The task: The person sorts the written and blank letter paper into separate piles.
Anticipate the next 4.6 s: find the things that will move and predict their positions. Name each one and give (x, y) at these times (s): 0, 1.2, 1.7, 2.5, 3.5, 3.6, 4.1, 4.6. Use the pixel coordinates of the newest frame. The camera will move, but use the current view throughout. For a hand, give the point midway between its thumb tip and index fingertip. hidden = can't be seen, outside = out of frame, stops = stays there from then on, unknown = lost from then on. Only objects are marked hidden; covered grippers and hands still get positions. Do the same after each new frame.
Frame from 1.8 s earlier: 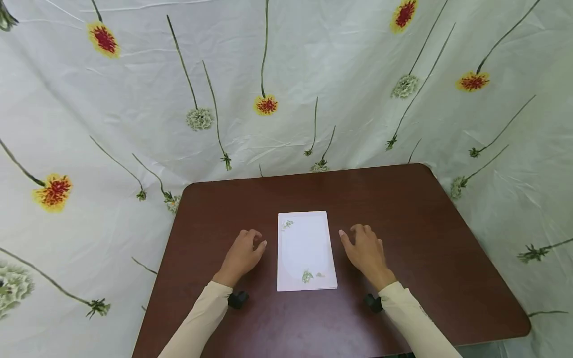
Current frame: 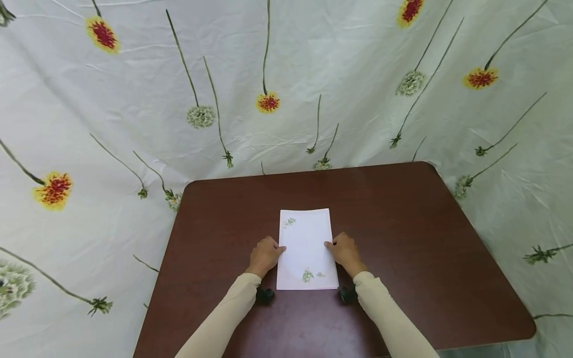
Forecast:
blank floral letter paper: (306, 248) (306, 247) (307, 245) (299, 244) (250, 249) (245, 250) (235, 252) (235, 252)
left hand: (271, 249) (271, 247) (270, 246) (266, 244) (216, 246) (212, 248) (202, 252) (201, 252)
right hand: (319, 244) (321, 240) (323, 239) (313, 239) (268, 243) (263, 245) (252, 248) (252, 247)

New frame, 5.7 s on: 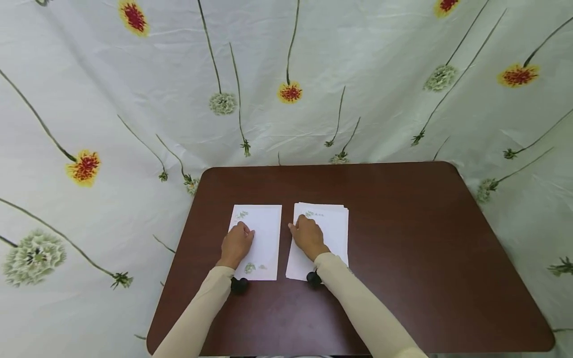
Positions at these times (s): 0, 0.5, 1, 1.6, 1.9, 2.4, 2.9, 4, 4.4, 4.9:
written floral letter paper: (328, 237) (328, 237) (328, 237) (328, 237) (323, 245) (323, 244) (324, 245) (336, 240) (358, 241) (391, 243)
left hand: (240, 233) (275, 229) (287, 234) (286, 234) (286, 235) (287, 235) (286, 232) (296, 232) (316, 232) (343, 234)
right hand: (282, 227) (327, 228) (335, 234) (335, 233) (334, 233) (334, 233) (335, 233) (345, 224) (368, 225) (397, 227)

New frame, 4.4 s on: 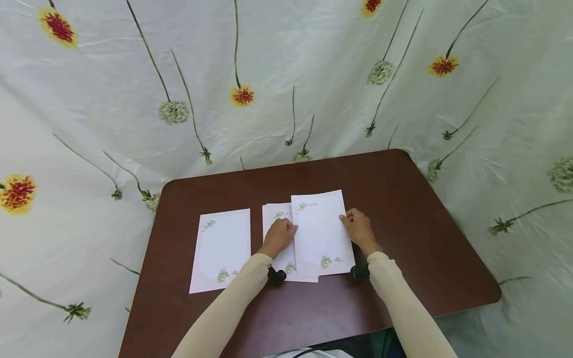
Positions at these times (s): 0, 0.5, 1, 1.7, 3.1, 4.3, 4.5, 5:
written floral letter paper: (321, 233) (352, 230) (364, 229) (363, 228) (354, 231) stops
left hand: (283, 230) (310, 229) (322, 228) (323, 230) (321, 230) (252, 230) (252, 234) (253, 236)
right hand: (332, 217) (359, 215) (372, 217) (371, 219) (363, 214) (304, 226) stops

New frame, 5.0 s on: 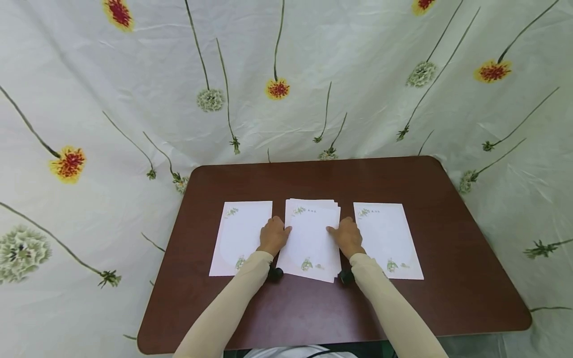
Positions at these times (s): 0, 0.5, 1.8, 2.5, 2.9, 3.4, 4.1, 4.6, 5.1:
written floral letter paper: (311, 239) (311, 239) (309, 232) (322, 230) (343, 228) (371, 228) (391, 235) stops
left hand: (275, 228) (275, 228) (276, 224) (285, 220) (303, 220) (328, 219) (346, 227) stops
right hand: (325, 227) (323, 227) (320, 214) (335, 214) (355, 212) (383, 213) (400, 220) stops

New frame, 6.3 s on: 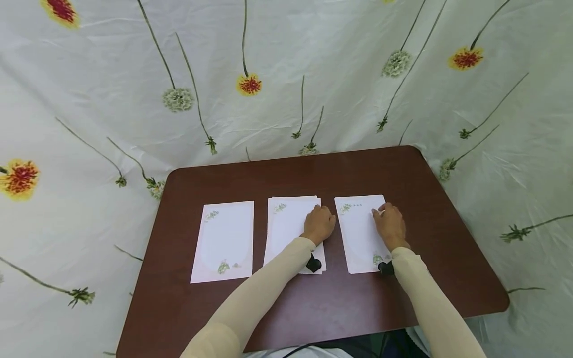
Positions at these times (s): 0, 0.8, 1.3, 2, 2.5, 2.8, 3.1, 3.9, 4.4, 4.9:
blank floral letter paper: (290, 231) (290, 231) (290, 231) (288, 239) (288, 238) (289, 238) (290, 238) (287, 232) (265, 228) (235, 231)
left hand: (319, 219) (255, 218) (258, 226) (258, 227) (258, 227) (259, 227) (259, 227) (255, 223) (233, 219) (203, 223)
right hand: (365, 210) (312, 217) (307, 222) (306, 222) (307, 220) (307, 220) (306, 219) (302, 213) (283, 210) (256, 214)

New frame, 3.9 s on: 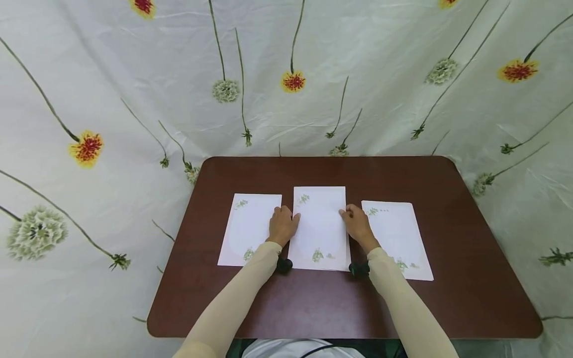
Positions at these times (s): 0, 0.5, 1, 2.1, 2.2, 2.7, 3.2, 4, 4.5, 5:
blank floral letter paper: (320, 227) (299, 220) (269, 221) (246, 228) (246, 228) (245, 228) (245, 228) (253, 230) stops
left hand: (283, 217) (263, 210) (235, 211) (217, 220) (217, 220) (217, 220) (216, 219) (218, 215) (251, 213) (280, 219)
right hand: (331, 212) (313, 206) (286, 207) (265, 218) (265, 218) (265, 219) (264, 218) (280, 211) (319, 210) (338, 220)

